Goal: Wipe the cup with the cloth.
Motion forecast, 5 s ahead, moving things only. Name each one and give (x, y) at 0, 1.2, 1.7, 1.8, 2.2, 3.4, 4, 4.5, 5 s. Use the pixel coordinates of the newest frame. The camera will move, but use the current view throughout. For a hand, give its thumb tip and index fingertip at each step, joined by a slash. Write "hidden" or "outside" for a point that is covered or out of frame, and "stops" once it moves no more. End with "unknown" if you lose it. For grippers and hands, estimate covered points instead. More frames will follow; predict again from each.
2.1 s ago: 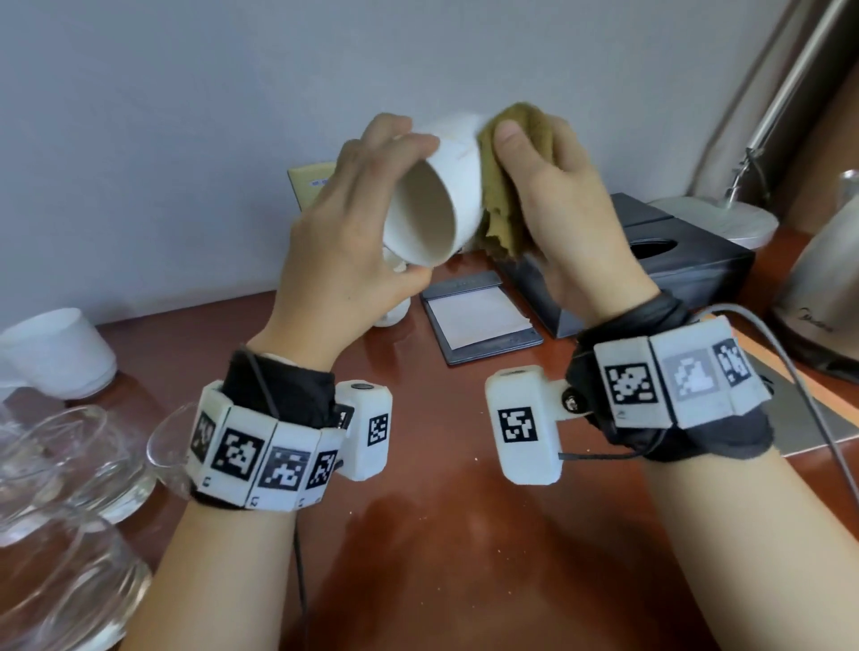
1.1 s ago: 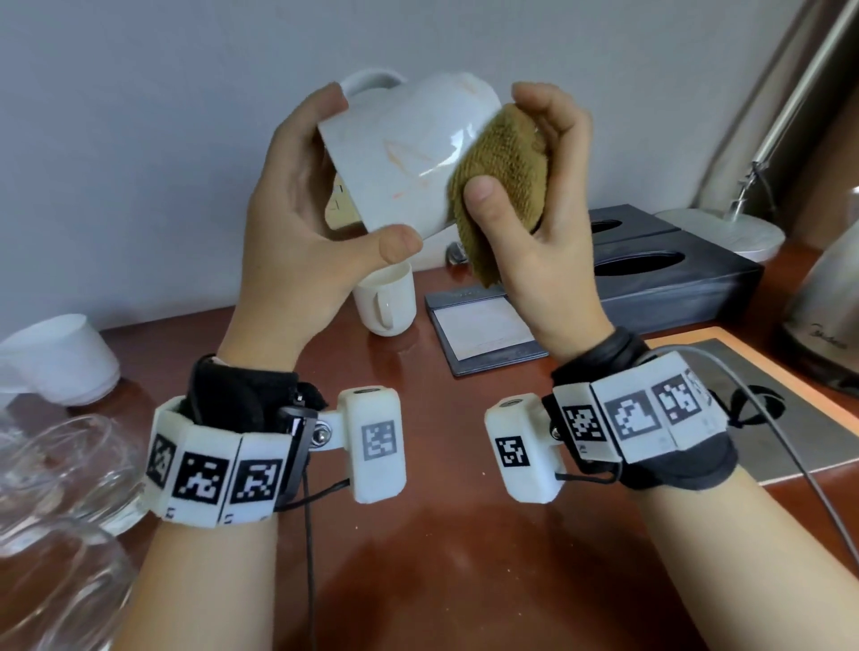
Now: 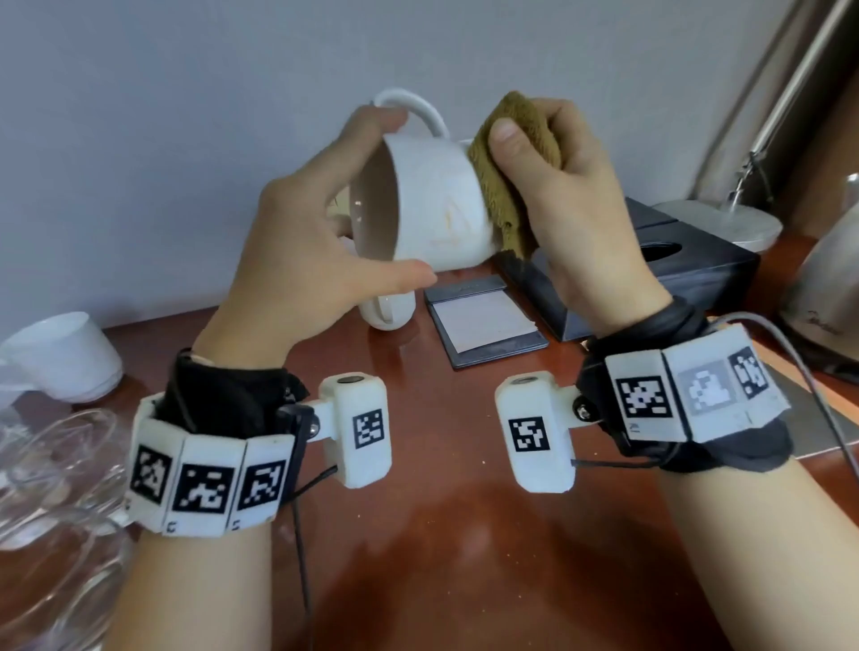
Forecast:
white ceramic mug: (423, 204) (422, 203) (477, 216) (465, 212) (440, 208) (462, 133) (450, 179) (450, 169) (432, 175)
olive green cloth: (510, 168) (496, 177) (558, 161) (544, 164) (490, 160) (566, 142) (535, 165) (534, 183) (526, 135)
left hand: (440, 267)/(404, 107) (460, 254)/(400, 130) (493, 270)/(456, 145) (480, 262)/(439, 139) (473, 262)/(445, 156) (467, 210)/(386, 56) (476, 236)/(445, 123) (471, 238)/(426, 121) (449, 262)/(408, 134)
right hand: (490, 122)/(490, 125) (465, 160)/(472, 128) (539, 127)/(543, 131) (524, 134)/(526, 129) (463, 149)/(457, 116) (555, 110)/(553, 76) (527, 115)/(551, 131) (537, 125)/(556, 141) (487, 118)/(528, 89)

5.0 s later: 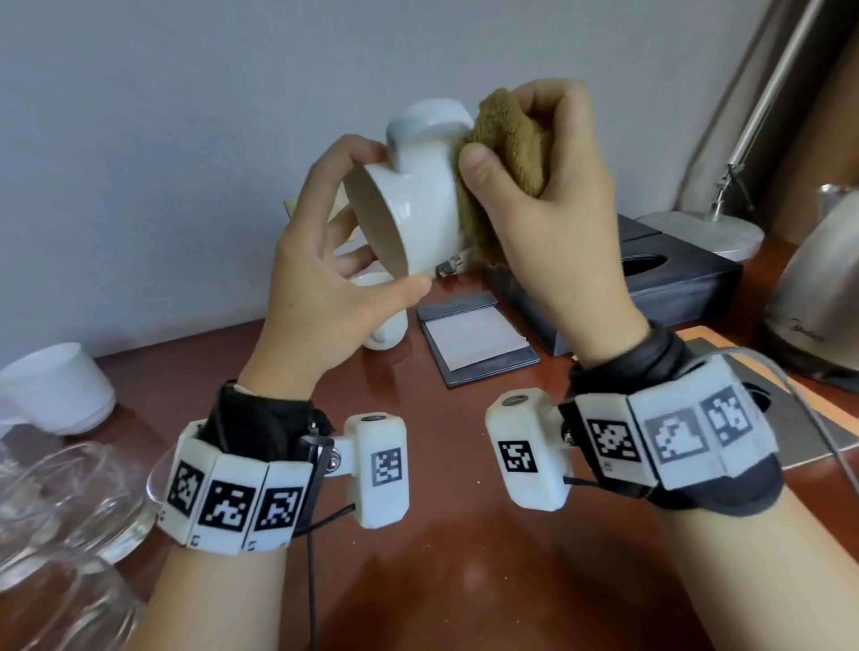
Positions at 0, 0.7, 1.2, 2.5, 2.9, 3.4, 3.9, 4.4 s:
white ceramic mug: (413, 204) (392, 206) (394, 171) (404, 222) (406, 232) (423, 220) (414, 212) (398, 204)
olive green cloth: (502, 164) (462, 194) (524, 175) (485, 203) (483, 210) (516, 219) (505, 214) (508, 208)
left hand: (434, 286)/(388, 167) (428, 253)/(387, 145) (408, 258)/(342, 144) (360, 190)/(373, 206) (424, 232)/(380, 177) (430, 296)/(366, 153) (360, 201)/(340, 133) (384, 264)/(302, 120)
right hand: (464, 150)/(501, 121) (426, 181)/(439, 164) (519, 147)/(508, 131) (466, 192)/(483, 173) (457, 200)/(480, 179) (485, 184)/(461, 190) (465, 199)/(479, 174) (473, 193)/(466, 155)

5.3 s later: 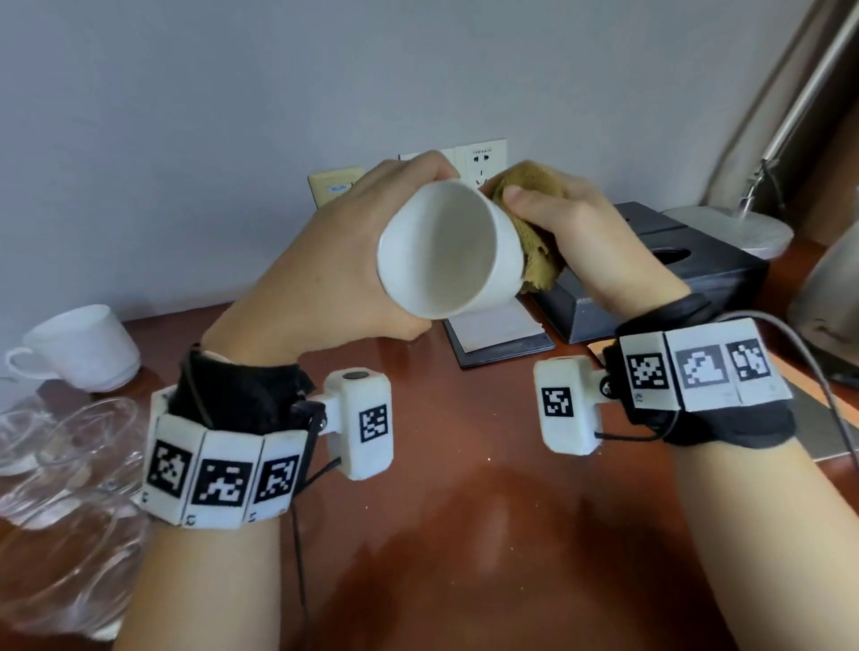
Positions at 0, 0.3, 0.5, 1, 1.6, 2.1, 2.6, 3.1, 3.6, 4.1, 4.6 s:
white ceramic mug: (452, 250) (455, 225) (377, 180) (399, 345) (398, 341) stops
olive green cloth: (532, 223) (519, 309) (494, 300) (469, 345) (470, 357) (467, 348) (480, 313) (286, 318) (414, 293) (462, 352) (462, 344)
left hand: (434, 321)/(454, 195) (430, 323)/(430, 166) (370, 207)/(360, 154) (429, 321)/(381, 307) (373, 315)/(376, 318) (378, 332)/(387, 315) (339, 292)/(344, 292) (30, 291)/(37, 294) (284, 324)/(288, 325) (387, 337)/(373, 324) (373, 333)/(351, 307)
right hand: (498, 191)/(480, 207) (497, 241)/(467, 246) (481, 263)/(465, 268) (450, 323)/(435, 332) (450, 349)/(429, 347) (437, 344)/(432, 339) (447, 287)/(442, 280) (243, 297)/(232, 286) (387, 279)/(370, 279) (442, 347)/(430, 347) (434, 338)/(430, 334)

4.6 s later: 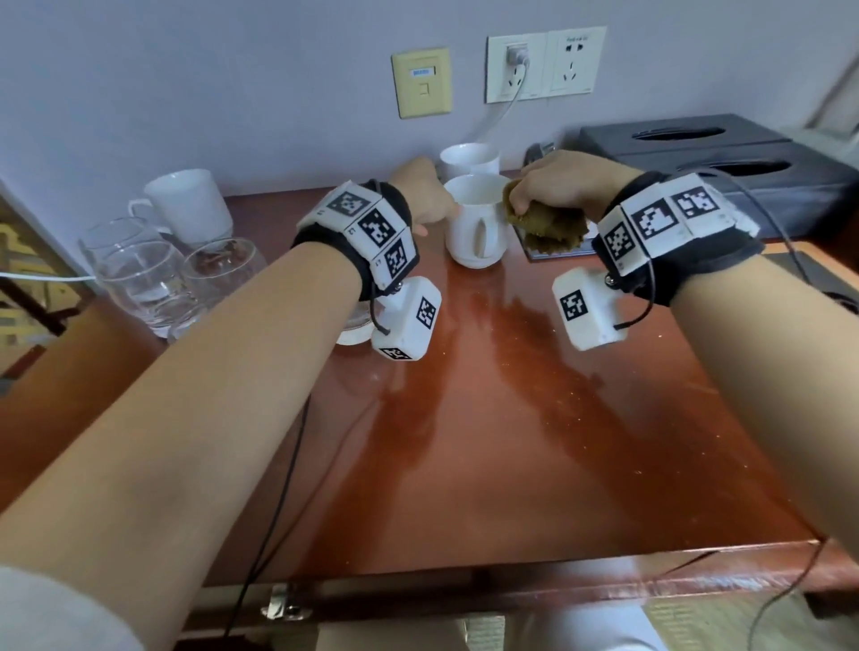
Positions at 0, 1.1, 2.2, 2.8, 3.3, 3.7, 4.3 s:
olive green cloth: (546, 219) (301, 165) outside outside (611, 43) (586, 32) (563, 26)
white ceramic mug: (189, 207) (192, 209) outside outside (512, 45) (503, 35) (496, 22)
left hand: (458, 206)/(436, 183) (174, 194)/(146, 155) outside outside (486, 39)/(489, 53) (498, 30)/(491, 41) (492, 15)/(505, 43)
right hand: (522, 209)/(514, 210) (276, 168)/(260, 162) outside outside (588, 6)/outside (569, 2)/outside (546, 68)/outside

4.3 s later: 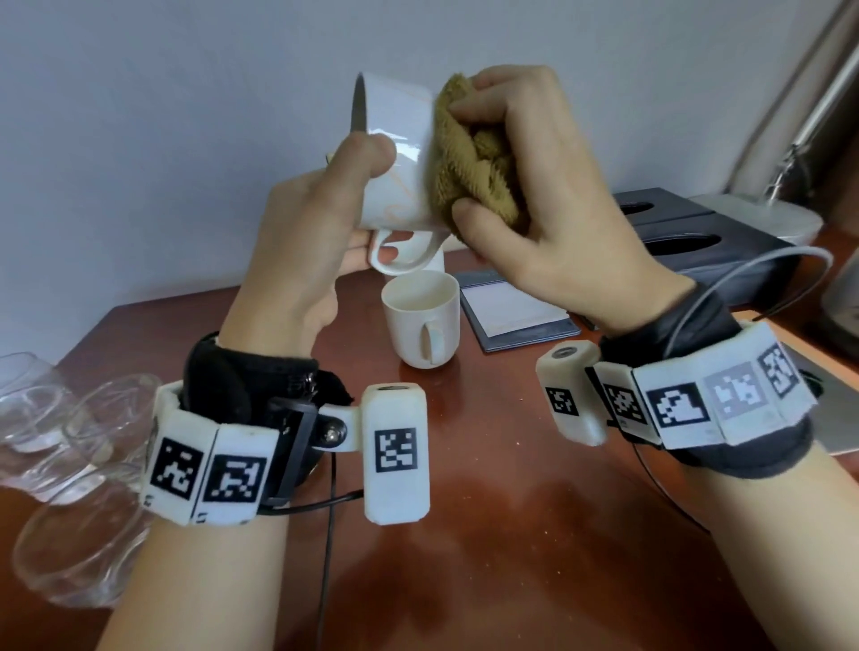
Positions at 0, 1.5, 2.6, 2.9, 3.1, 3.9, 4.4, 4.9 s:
olive green cloth: (474, 158) (535, 179) (506, 169) (502, 170) (505, 163) (507, 173) (464, 184) (497, 195)
white ceramic mug: (403, 154) (489, 222) (414, 159) (412, 178) (410, 157) (453, 226) (428, 227) (406, 176)
left hand: (394, 153)/(417, 173) (474, 217)/(465, 235) (410, 191)/(407, 145) (429, 154)/(417, 148) (429, 179)/(395, 129) (487, 279)/(454, 154) (503, 267)/(455, 168) (428, 203)/(382, 142)
right hand: (462, 200)/(457, 131) (527, 150)/(535, 168) (480, 139)/(505, 138) (471, 186)/(502, 129) (471, 178)/(506, 118) (485, 160)/(490, 155) (434, 194)/(432, 160) (471, 165)/(490, 167)

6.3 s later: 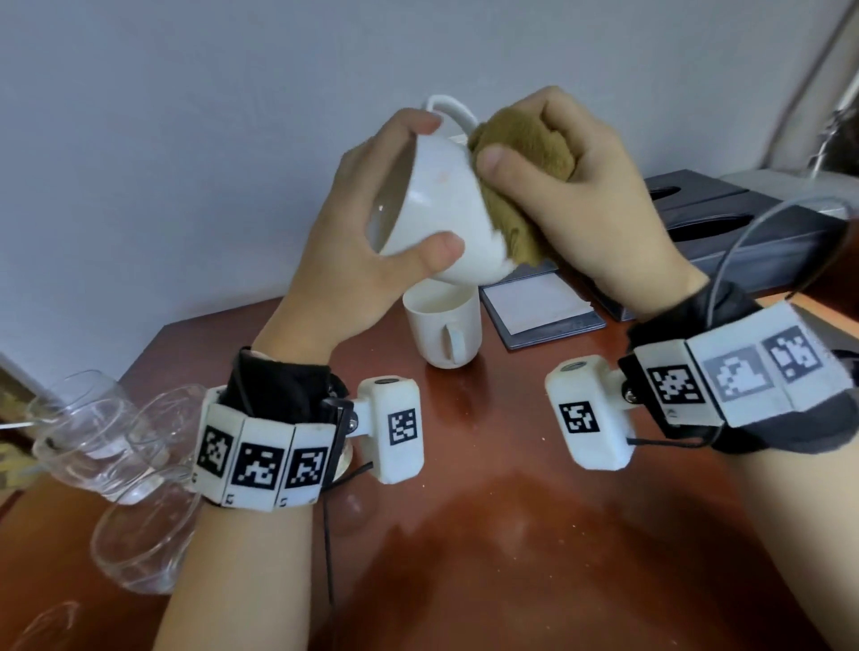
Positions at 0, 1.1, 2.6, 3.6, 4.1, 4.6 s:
olive green cloth: (521, 174) (482, 199) (522, 191) (515, 173) (519, 159) (537, 151)
white ceramic mug: (440, 208) (416, 196) (430, 188) (428, 184) (430, 163) (425, 171)
left hand: (458, 234)/(441, 126) (467, 248)/(399, 139) (473, 255)/(400, 133) (468, 227)/(364, 138) (467, 206)/(374, 159) (458, 225)/(395, 161)
right hand: (476, 155)/(493, 151) (457, 202)/(476, 150) (482, 122)/(515, 140) (480, 152)/(521, 145) (466, 184)/(525, 104) (498, 122)/(520, 129)

